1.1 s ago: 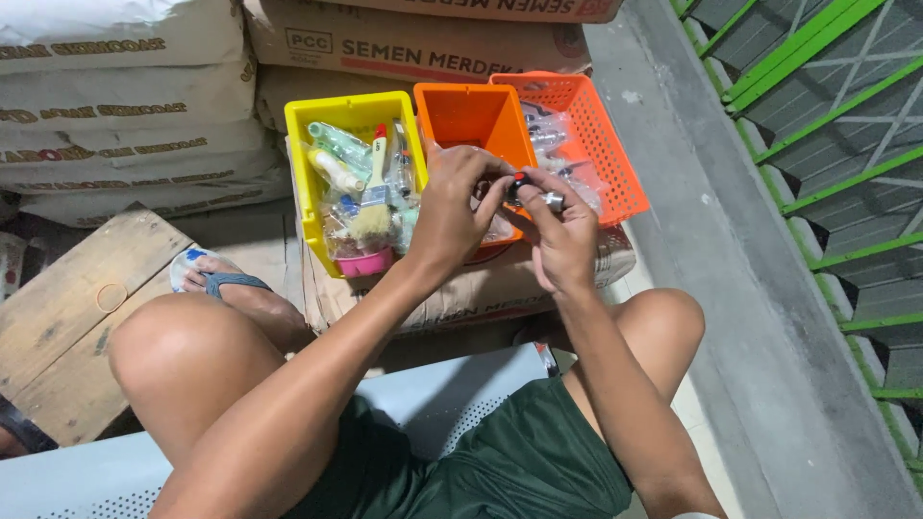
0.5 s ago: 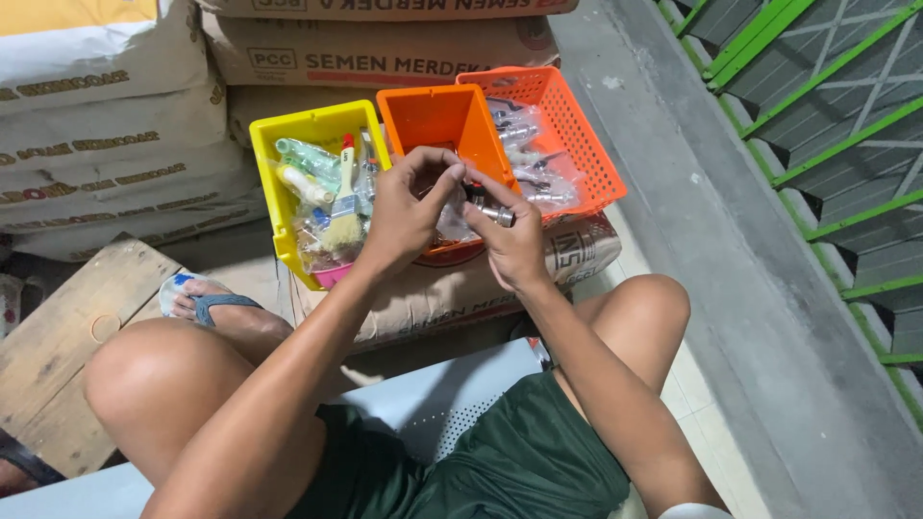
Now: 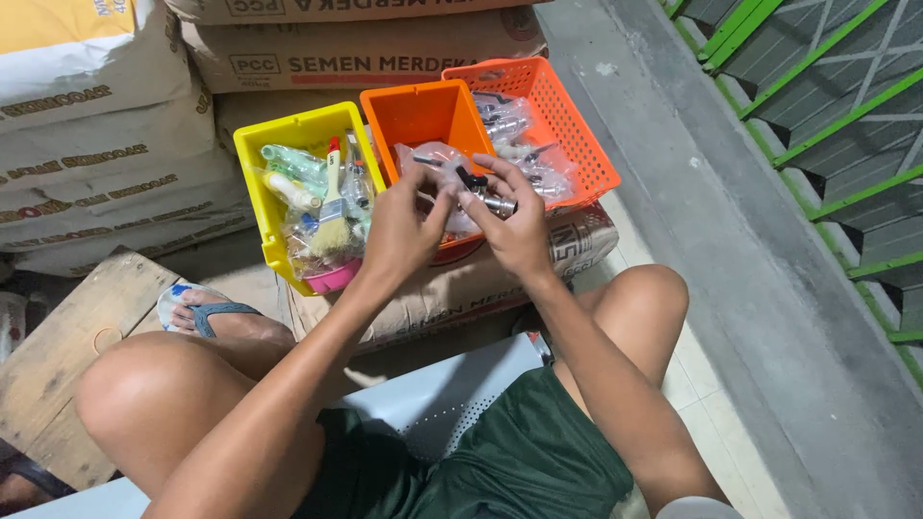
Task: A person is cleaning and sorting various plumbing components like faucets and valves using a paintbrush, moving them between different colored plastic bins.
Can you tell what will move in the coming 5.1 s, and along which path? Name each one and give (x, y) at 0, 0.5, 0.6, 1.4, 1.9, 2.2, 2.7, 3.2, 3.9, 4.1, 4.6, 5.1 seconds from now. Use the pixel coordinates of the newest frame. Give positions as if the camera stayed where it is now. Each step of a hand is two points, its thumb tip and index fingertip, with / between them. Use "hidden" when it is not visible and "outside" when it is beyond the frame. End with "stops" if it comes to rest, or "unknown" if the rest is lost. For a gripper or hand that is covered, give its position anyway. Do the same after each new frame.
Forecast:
chrome faucet with black handle: (487, 199) (498, 183) (490, 184) (466, 194) (477, 189) (453, 192) (466, 181) (462, 182) (451, 196) (452, 199) (447, 182) (461, 171)
clear plastic bag: (440, 176) (437, 149) (431, 161) (420, 162) (426, 169) (410, 169) (430, 156) (440, 172) (441, 198) (434, 201) (421, 162) (430, 150)
left hand: (458, 193)/(451, 192) (446, 198)/(441, 189) (449, 203)/(443, 194) (437, 186)/(445, 195) (469, 212)/(459, 212) (435, 192)/(436, 210) (451, 218)/(443, 204) (409, 150)/(373, 116) (429, 166)/(431, 179) (435, 173)/(361, 123) (468, 215)/(460, 216) (483, 238)/(469, 200)
right hand: (467, 198)/(481, 153) (486, 180)/(500, 156) (480, 182)/(497, 158) (470, 209)/(475, 156) (474, 184)/(478, 166) (451, 207)/(451, 165) (475, 191)/(487, 179) (482, 186)/(486, 171) (459, 215)/(474, 196) (457, 220)/(474, 203) (457, 219)/(465, 213) (465, 200)/(475, 194)

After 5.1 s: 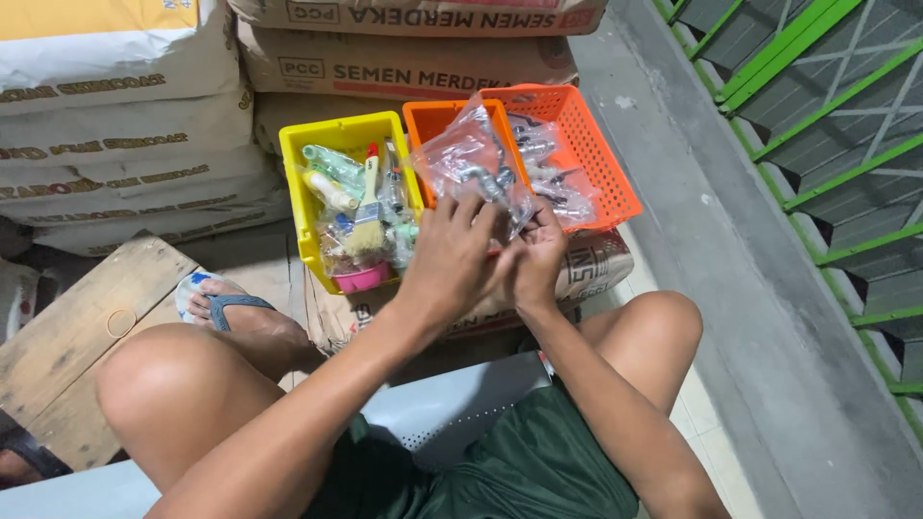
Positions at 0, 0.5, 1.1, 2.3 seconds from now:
chrome faucet with black handle: (498, 185) (509, 180) (485, 184) (472, 193)
clear plastic bag: (470, 161) (484, 157) (476, 201) (475, 224)
left hand: (514, 250)/(505, 213) (509, 230)/(504, 212) (456, 183)/(440, 179) (463, 188)/(471, 215)
right hand: (497, 213)/(508, 207) (499, 213)/(516, 205) (532, 215)/(529, 165) (479, 230)/(490, 177)

